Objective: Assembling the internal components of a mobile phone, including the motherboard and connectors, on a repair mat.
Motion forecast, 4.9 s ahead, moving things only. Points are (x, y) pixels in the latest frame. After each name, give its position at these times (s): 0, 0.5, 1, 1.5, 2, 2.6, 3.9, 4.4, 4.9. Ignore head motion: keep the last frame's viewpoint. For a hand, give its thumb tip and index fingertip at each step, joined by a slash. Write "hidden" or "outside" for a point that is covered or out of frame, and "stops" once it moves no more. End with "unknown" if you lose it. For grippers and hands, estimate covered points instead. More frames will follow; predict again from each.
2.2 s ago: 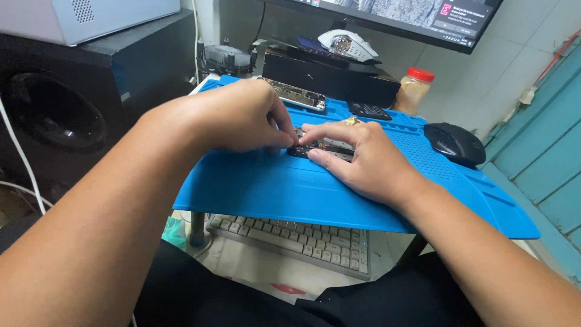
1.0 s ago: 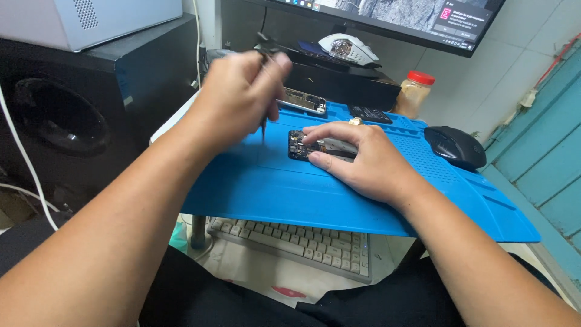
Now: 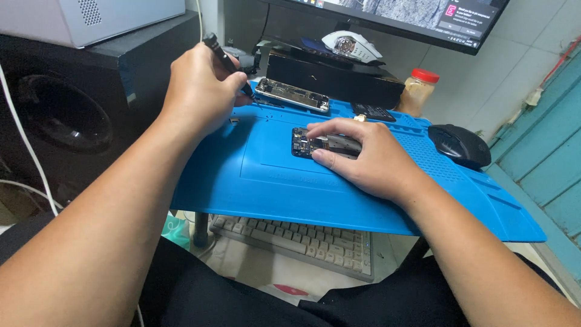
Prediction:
black precision screwdriver: (231, 69) (237, 78) (234, 73) (244, 55) (258, 73) (259, 73) (299, 87) stops
left hand: (246, 75)/(241, 65) (251, 84)/(241, 75) (248, 79)/(242, 68) (256, 60)/(245, 58) (275, 78)/(266, 73) (273, 79)/(264, 71) (312, 92)/(309, 80) (313, 91)/(310, 81) (318, 92)/(311, 85)
right hand: (315, 155)/(307, 136) (317, 149)/(313, 125) (321, 148)/(318, 115) (318, 149)/(315, 118) (320, 148)/(314, 125) (332, 134)/(322, 126) (328, 137)/(329, 137) (328, 139)/(334, 137) (329, 140)/(335, 139)

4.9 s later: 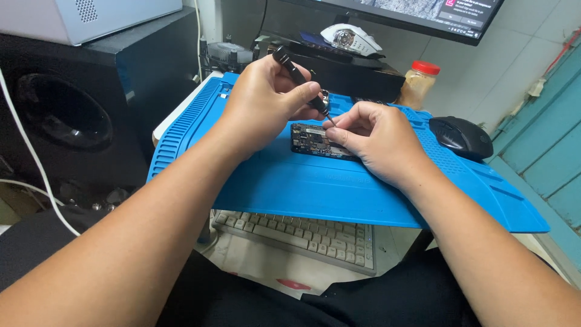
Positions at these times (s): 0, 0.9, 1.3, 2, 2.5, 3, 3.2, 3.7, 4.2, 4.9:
black precision screwdriver: (300, 82) (296, 45) (294, 64) (308, 72) (320, 71) stops
left hand: (317, 86)/(310, 79) (307, 54)/(302, 39) (303, 71)/(293, 19) (314, 81)/(318, 28) (322, 80)/(338, 33) (316, 68)/(336, 32) (324, 63)/(334, 33) (326, 56)/(335, 32) (322, 56)/(337, 32) (328, 57)/(335, 34)
right hand: (329, 135)/(335, 133) (321, 137)/(327, 120) (320, 137)/(315, 131) stops

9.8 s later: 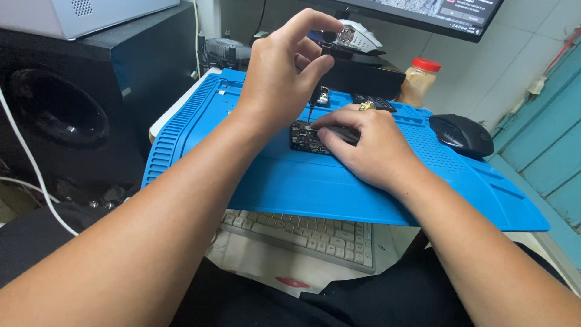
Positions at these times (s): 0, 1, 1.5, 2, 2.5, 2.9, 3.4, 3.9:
black precision screwdriver: (320, 73) (261, 40) (214, 44) hidden hidden hidden hidden hidden
left hand: (331, 58)/(339, 31) (259, 11)/(251, 11) outside/(215, 10) (241, 75)/(246, 72) (248, 84)/(253, 83) (251, 94)/(258, 92) (254, 94)/(254, 86) (250, 88)/(248, 85)

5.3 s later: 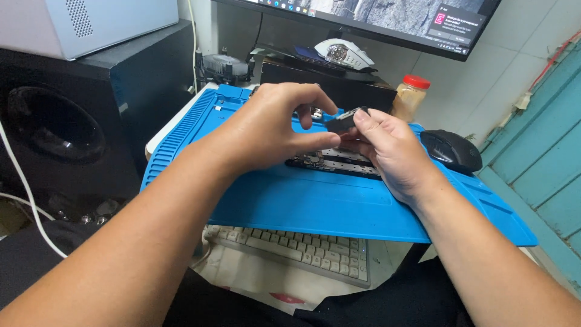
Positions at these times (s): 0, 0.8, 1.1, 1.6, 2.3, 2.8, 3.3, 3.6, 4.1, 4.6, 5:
black precision screwdriver: hidden (321, 99) (325, 89) (322, 84) (313, 73) (256, 42) (247, 39) (246, 39) (246, 40) (247, 41) (252, 48)
open black phone chassis with motherboard: (334, 161) (334, 161) (334, 161) (334, 161) (334, 161) (333, 157) (338, 163) (348, 163) (354, 151) (356, 159) (348, 167)
small black speaker module: (346, 121) (338, 145) (344, 140) (348, 136) (346, 127) (300, 87) (294, 82) (293, 82) (292, 82) (292, 84) (294, 91)
left hand: (334, 137)/(334, 109) (332, 176)/(350, 119) (347, 171)/(347, 120) (351, 168)/(349, 113) (347, 152)/(340, 104) (309, 109)/(288, 70) (305, 101)/(282, 63) (304, 100)/(280, 63) (303, 100)/(279, 64) (303, 102)/(281, 65) (303, 110)/(281, 72)
right hand: (356, 111)/(337, 124) (344, 128)/(320, 148) (346, 125)/(323, 144) (350, 120)/(326, 142) (358, 108)/(340, 143) (319, 171)/(314, 131) (319, 172)/(313, 132) (318, 161)/(325, 150) (368, 132)/(372, 122) (378, 154)/(390, 130) (372, 178)/(371, 142)

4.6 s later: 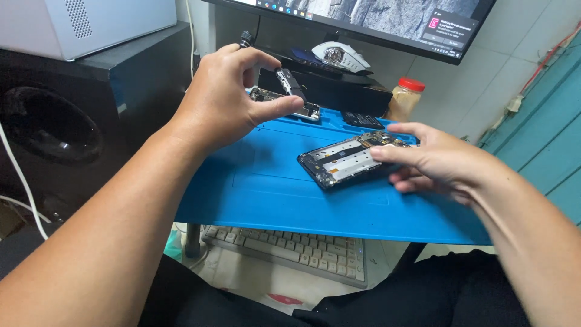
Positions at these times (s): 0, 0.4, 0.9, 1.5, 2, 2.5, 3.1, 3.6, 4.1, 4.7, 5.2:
black precision screwdriver: (245, 42) (250, 49) (254, 50) (265, 85) (278, 103) (281, 111) (280, 115) (252, 95) (223, 74) (229, 88) (232, 87)
open black phone chassis with motherboard: (352, 159) (344, 166) (336, 156) (331, 156) stops
small black speaker module: (290, 84) (291, 92) (294, 94) (287, 127) (295, 145) (296, 149) stops
left hand: (301, 103)/(278, 66) (301, 111)/(279, 73) (304, 116)/(284, 76) (290, 149)/(285, 111) (299, 164)/(292, 135) (300, 164)/(294, 137) (300, 161)/(294, 137) (302, 164)/(296, 137) (214, 41)/(220, 19) (230, 79)/(224, 59) (232, 78)/(226, 59)
right hand: (374, 154)/(386, 131) (368, 178)/(367, 143) (349, 172)/(373, 148) (318, 165)/(315, 140) (309, 167)/(305, 146) (310, 167)/(302, 148) (310, 166)/(295, 147) (309, 165)/(293, 149) (310, 164)/(291, 147) (309, 165)/(293, 149) (309, 160)/(293, 149)

